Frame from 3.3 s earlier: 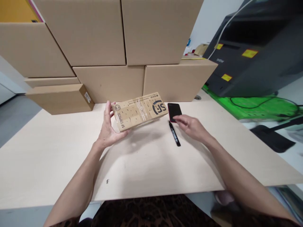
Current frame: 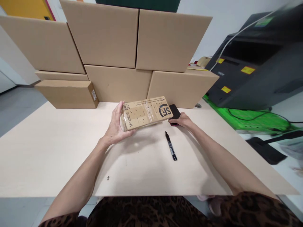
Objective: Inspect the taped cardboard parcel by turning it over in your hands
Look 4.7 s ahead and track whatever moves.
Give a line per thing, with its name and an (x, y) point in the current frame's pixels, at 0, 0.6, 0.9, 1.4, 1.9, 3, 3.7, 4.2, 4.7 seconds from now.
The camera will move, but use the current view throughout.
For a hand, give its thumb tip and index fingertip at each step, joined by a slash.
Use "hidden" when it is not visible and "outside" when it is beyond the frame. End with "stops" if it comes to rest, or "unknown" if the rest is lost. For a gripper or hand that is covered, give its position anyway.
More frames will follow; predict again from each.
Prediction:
cardboard parcel with yellow tape: (146, 113) (145, 113) (144, 113) (134, 115) (130, 116) (145, 113) stops
smartphone with red edge: (180, 114) (189, 111) (176, 118) (152, 126) (145, 126) (185, 119) (182, 120) stops

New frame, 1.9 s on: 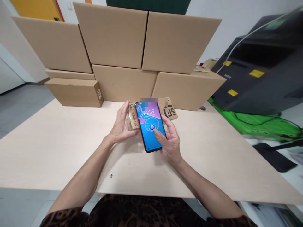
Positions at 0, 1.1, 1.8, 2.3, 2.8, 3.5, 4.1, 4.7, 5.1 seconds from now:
cardboard parcel with yellow tape: (134, 115) (150, 113) (150, 114) (150, 113) (151, 113) (151, 114) (149, 129) (153, 111) (156, 110)
black marker pen: (176, 147) (176, 147) (176, 147) (176, 147) (176, 147) (178, 127) (180, 120) stops
smartphone with red edge: (151, 125) (190, 121) (187, 122) (187, 122) (187, 123) (192, 120) stops
left hand: (139, 132)/(127, 102) (139, 133)/(127, 101) (139, 133)/(126, 101) (139, 133)/(126, 101) (139, 133)/(126, 101) (139, 133)/(126, 101) (126, 115)/(125, 103) (133, 116)/(136, 113) (123, 112)/(137, 115)
right hand: (153, 130)/(157, 117) (190, 117)/(196, 119) (186, 122)/(193, 121) (187, 128)/(191, 124) (192, 130)/(197, 126) (176, 130)/(176, 131) (164, 124)/(158, 115) (182, 118)/(172, 106) (181, 117)/(175, 106)

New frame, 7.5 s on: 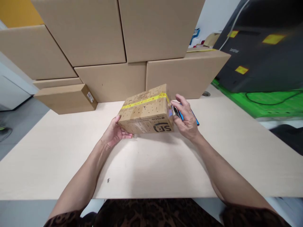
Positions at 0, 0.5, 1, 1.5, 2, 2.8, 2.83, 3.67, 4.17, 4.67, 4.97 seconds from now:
cardboard parcel with yellow tape: (147, 112) (152, 111) (150, 100) (160, 99) (153, 112) (148, 106) (148, 107) (150, 112) (148, 105) (143, 107) (142, 106)
left hand: (121, 114)/(131, 121) (124, 121)/(133, 130) (132, 125)/(128, 122) (134, 130)/(130, 110) (143, 147)/(133, 114) (129, 130)/(119, 111) (128, 129)/(119, 111) (125, 120)/(123, 112) (126, 119)/(126, 116) (118, 115)/(121, 117) (104, 111)/(122, 112)
right hand: (174, 115)/(170, 102) (168, 121)/(174, 97) (170, 118)/(177, 96) (183, 108)/(183, 93) (182, 105)/(167, 105) (176, 106)/(166, 109) (176, 106)/(167, 109) (180, 112)/(171, 108) unknown

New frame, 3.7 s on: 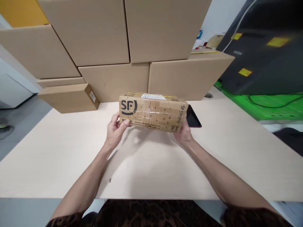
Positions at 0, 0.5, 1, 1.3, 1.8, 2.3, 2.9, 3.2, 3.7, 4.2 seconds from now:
cardboard parcel with yellow tape: (153, 112) (151, 105) (146, 107) (145, 107) (140, 115) (154, 111) (155, 115) (160, 112) (156, 117) (155, 114)
left hand: (128, 120)/(126, 112) (129, 119)/(128, 116) (121, 115)/(123, 116) (107, 110)/(124, 112) (109, 110)/(121, 110) (126, 118)/(134, 121) (136, 126)/(139, 123) (137, 129)/(139, 118) (137, 132)/(131, 111) (145, 142)/(135, 114)

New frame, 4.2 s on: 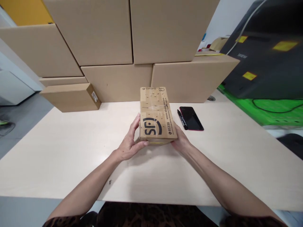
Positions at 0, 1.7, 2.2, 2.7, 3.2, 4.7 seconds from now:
cardboard parcel with yellow tape: (157, 115) (159, 125) (156, 122) (151, 111) (158, 113) (155, 118)
left hand: (146, 144)/(137, 115) (132, 122)/(137, 115) (132, 121)/(137, 117) (129, 120)/(127, 107) (137, 127)/(132, 111) (137, 128)/(131, 112)
right hand: (163, 119)/(161, 119) (189, 110)/(184, 104) (182, 107)/(169, 110) unknown

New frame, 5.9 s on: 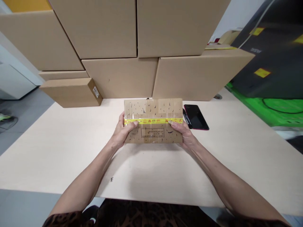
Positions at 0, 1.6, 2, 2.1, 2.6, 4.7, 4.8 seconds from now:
cardboard parcel with yellow tape: (153, 120) (151, 115) (151, 130) (151, 130) (157, 119) (156, 114) (157, 113)
left hand: (139, 121)/(130, 112) (125, 118)/(123, 103) (121, 109)/(131, 111) (121, 108)/(132, 112) (125, 126)/(135, 113) unknown

